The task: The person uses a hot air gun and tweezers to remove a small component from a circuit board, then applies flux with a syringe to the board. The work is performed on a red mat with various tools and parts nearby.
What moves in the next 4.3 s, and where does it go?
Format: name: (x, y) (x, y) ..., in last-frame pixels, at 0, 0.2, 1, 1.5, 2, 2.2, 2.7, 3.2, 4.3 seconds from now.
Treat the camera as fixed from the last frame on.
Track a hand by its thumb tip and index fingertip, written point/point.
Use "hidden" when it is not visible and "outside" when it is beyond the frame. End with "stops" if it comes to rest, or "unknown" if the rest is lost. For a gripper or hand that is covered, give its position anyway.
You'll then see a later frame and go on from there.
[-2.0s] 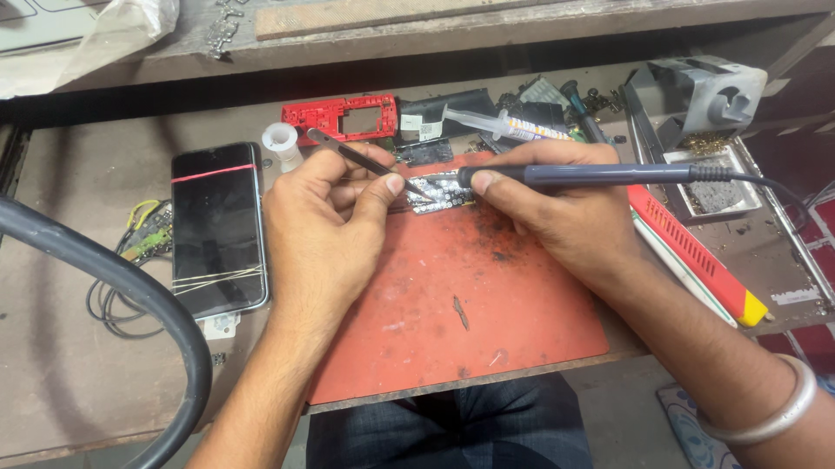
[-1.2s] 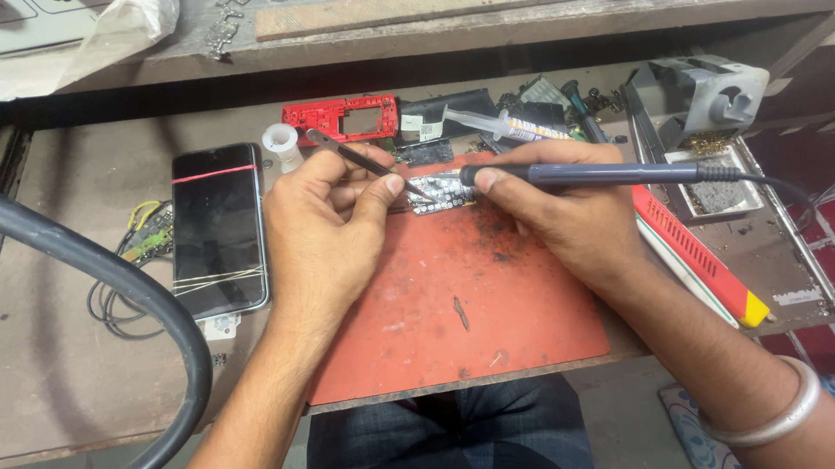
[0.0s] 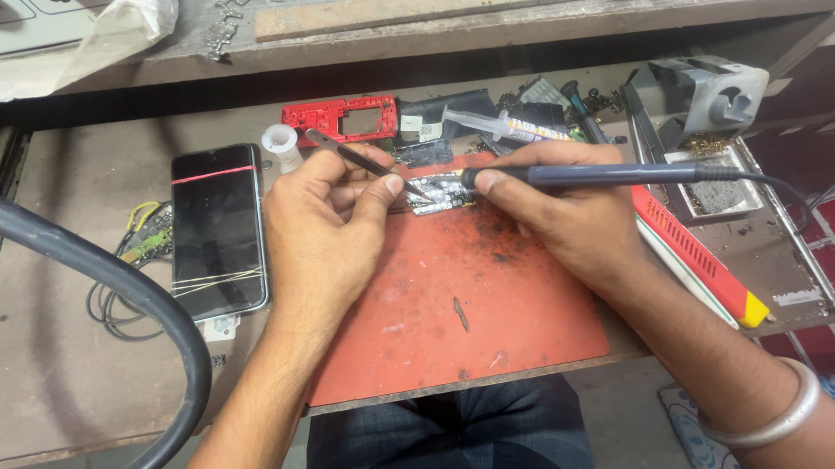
blue-grey soldering iron: (582, 175) (584, 174) (574, 177) (570, 177) (570, 177) (571, 177) (611, 163) (629, 169) (595, 192)
metal tweezers: (367, 163) (366, 164) (367, 165) (366, 165) (367, 165) (367, 165) (366, 165) (291, 137) (330, 105)
left hand: (388, 182)/(386, 164) (388, 181)/(386, 163) (391, 182)/(386, 164) (391, 183)/(386, 165) (389, 182)/(385, 164) (391, 182)/(386, 165) (388, 182)/(384, 165) (329, 151)/(314, 117) (366, 115)/(386, 97)
right hand: (485, 180)/(482, 172) (489, 177)/(483, 170) (480, 185)/(479, 179) (477, 186)/(474, 172) (475, 187)/(475, 177) (476, 185)/(475, 175) (520, 148)/(509, 148) (542, 141)/(535, 123) (505, 199)/(497, 197)

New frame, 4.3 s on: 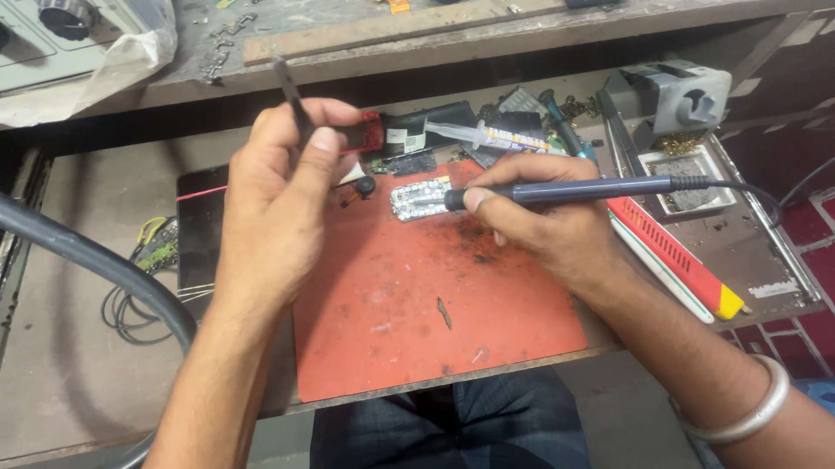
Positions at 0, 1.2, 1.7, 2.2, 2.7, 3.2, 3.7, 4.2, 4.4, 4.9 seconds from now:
blue-grey soldering iron: (561, 191) (541, 201) (537, 206) (539, 205) (539, 203) (539, 202) (536, 202) (539, 204) (541, 203) (547, 202)
metal tweezers: (301, 120) (337, 173) stops
left hand: (334, 128)/(354, 110) (366, 176)/(359, 166) (361, 175)/(355, 165) stops
right hand: (476, 201)/(470, 199) (456, 210)/(455, 205) stops

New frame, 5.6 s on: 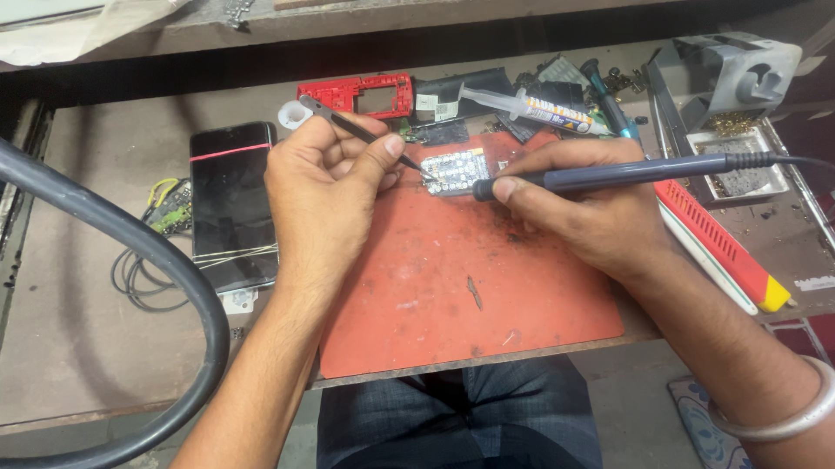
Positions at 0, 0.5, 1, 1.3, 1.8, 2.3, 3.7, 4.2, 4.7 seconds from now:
blue-grey soldering iron: (600, 176) (592, 175) (596, 177) (594, 178) (593, 177) (593, 177) (640, 152) (682, 122) (721, 119)
metal tweezers: (367, 135) (364, 135) (365, 134) (364, 137) (362, 135) (363, 136) (366, 134) (367, 103) (479, 138)
left hand: (392, 138)/(385, 132) (392, 137)/(383, 131) (392, 137)/(383, 131) (392, 137)/(383, 131) (392, 138)/(383, 130) (392, 139)/(383, 130) (392, 138)/(383, 132) (395, 119)/(402, 104) (474, 187)/(479, 130)
right hand: (502, 188)/(500, 182) (498, 184)/(495, 179) (499, 181)/(494, 177) (499, 182)/(494, 178) (496, 183)/(494, 176) (498, 182)/(496, 178) (552, 142)/(542, 160) (614, 99)/(608, 125) (664, 71)/(634, 100)

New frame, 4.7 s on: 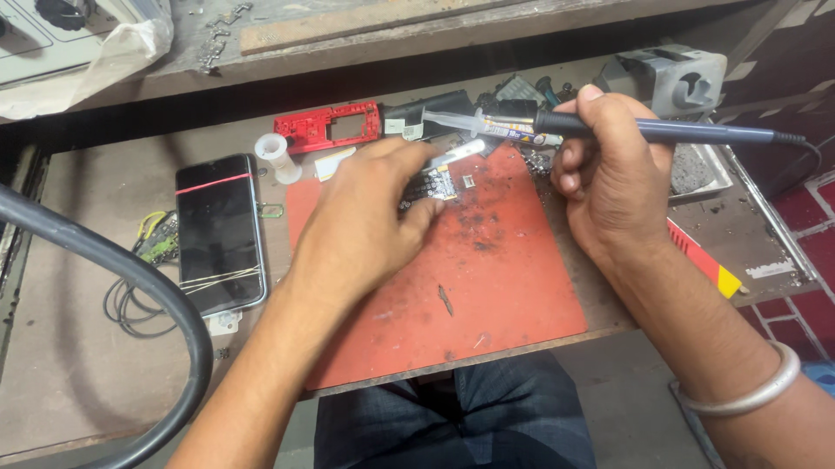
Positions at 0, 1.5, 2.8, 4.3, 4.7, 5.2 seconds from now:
blue-grey soldering iron: (648, 130) (654, 132) (639, 134) (631, 123) outside outside
metal tweezers: (437, 160) (450, 192) (399, 161) (414, 119) (520, 64) (561, 80)
small phone circuit board: (428, 186) (458, 205) (427, 184) stops
left hand: (436, 204)/(437, 153) (451, 222)/(453, 188) (404, 206)/(406, 152) (396, 145)/(404, 122) (498, 96)/(514, 70) (526, 111)/(552, 94)
right hand: (594, 91)/(573, 118) (596, 91)/(573, 118) (575, 102)/(558, 116) (559, 116)/(561, 97) outside (759, 62)/(766, 78)

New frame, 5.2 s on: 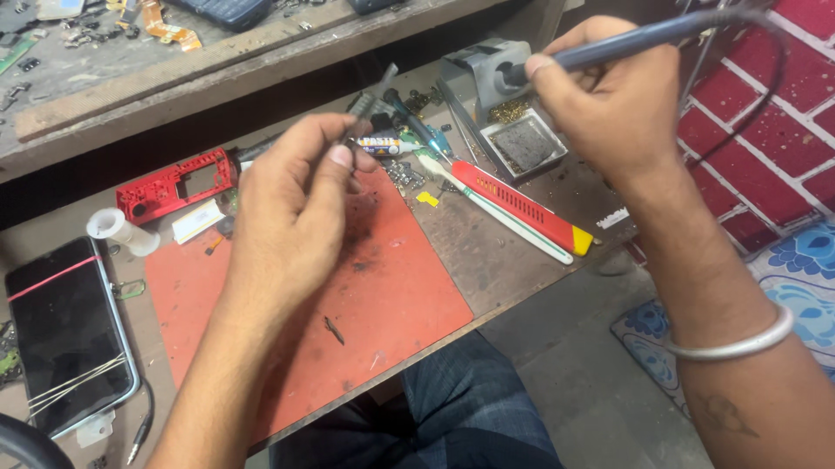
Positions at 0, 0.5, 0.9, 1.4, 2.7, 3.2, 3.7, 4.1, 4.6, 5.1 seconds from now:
blue-grey soldering iron: (604, 51) (579, 82) stops
metal tweezers: (364, 115) (373, 140) (320, 158) (368, 138) (374, 148) (388, 158) (388, 187) stops
small phone circuit board: (311, 223) (311, 223) (311, 223) (310, 227) (318, 201) (324, 208) stops
left hand: (340, 150)/(363, 128) (369, 178)/(373, 149) (299, 190)/(298, 173) (283, 256)/(270, 208) (328, 244)/(281, 167) (325, 246)/(292, 177) (325, 244)/(289, 177) (324, 244)/(291, 176) (327, 247)/(296, 178) (329, 250)/(295, 179)
right hand: (535, 60)/(546, 71) (471, 165)/(482, 158) (314, 207)/(317, 193) (335, 170)/(340, 159) (344, 182)/(347, 161) (348, 188)/(346, 164) (337, 198)/(342, 186) (337, 197)/(345, 188) (346, 197)/(353, 183) (348, 203)/(348, 186)

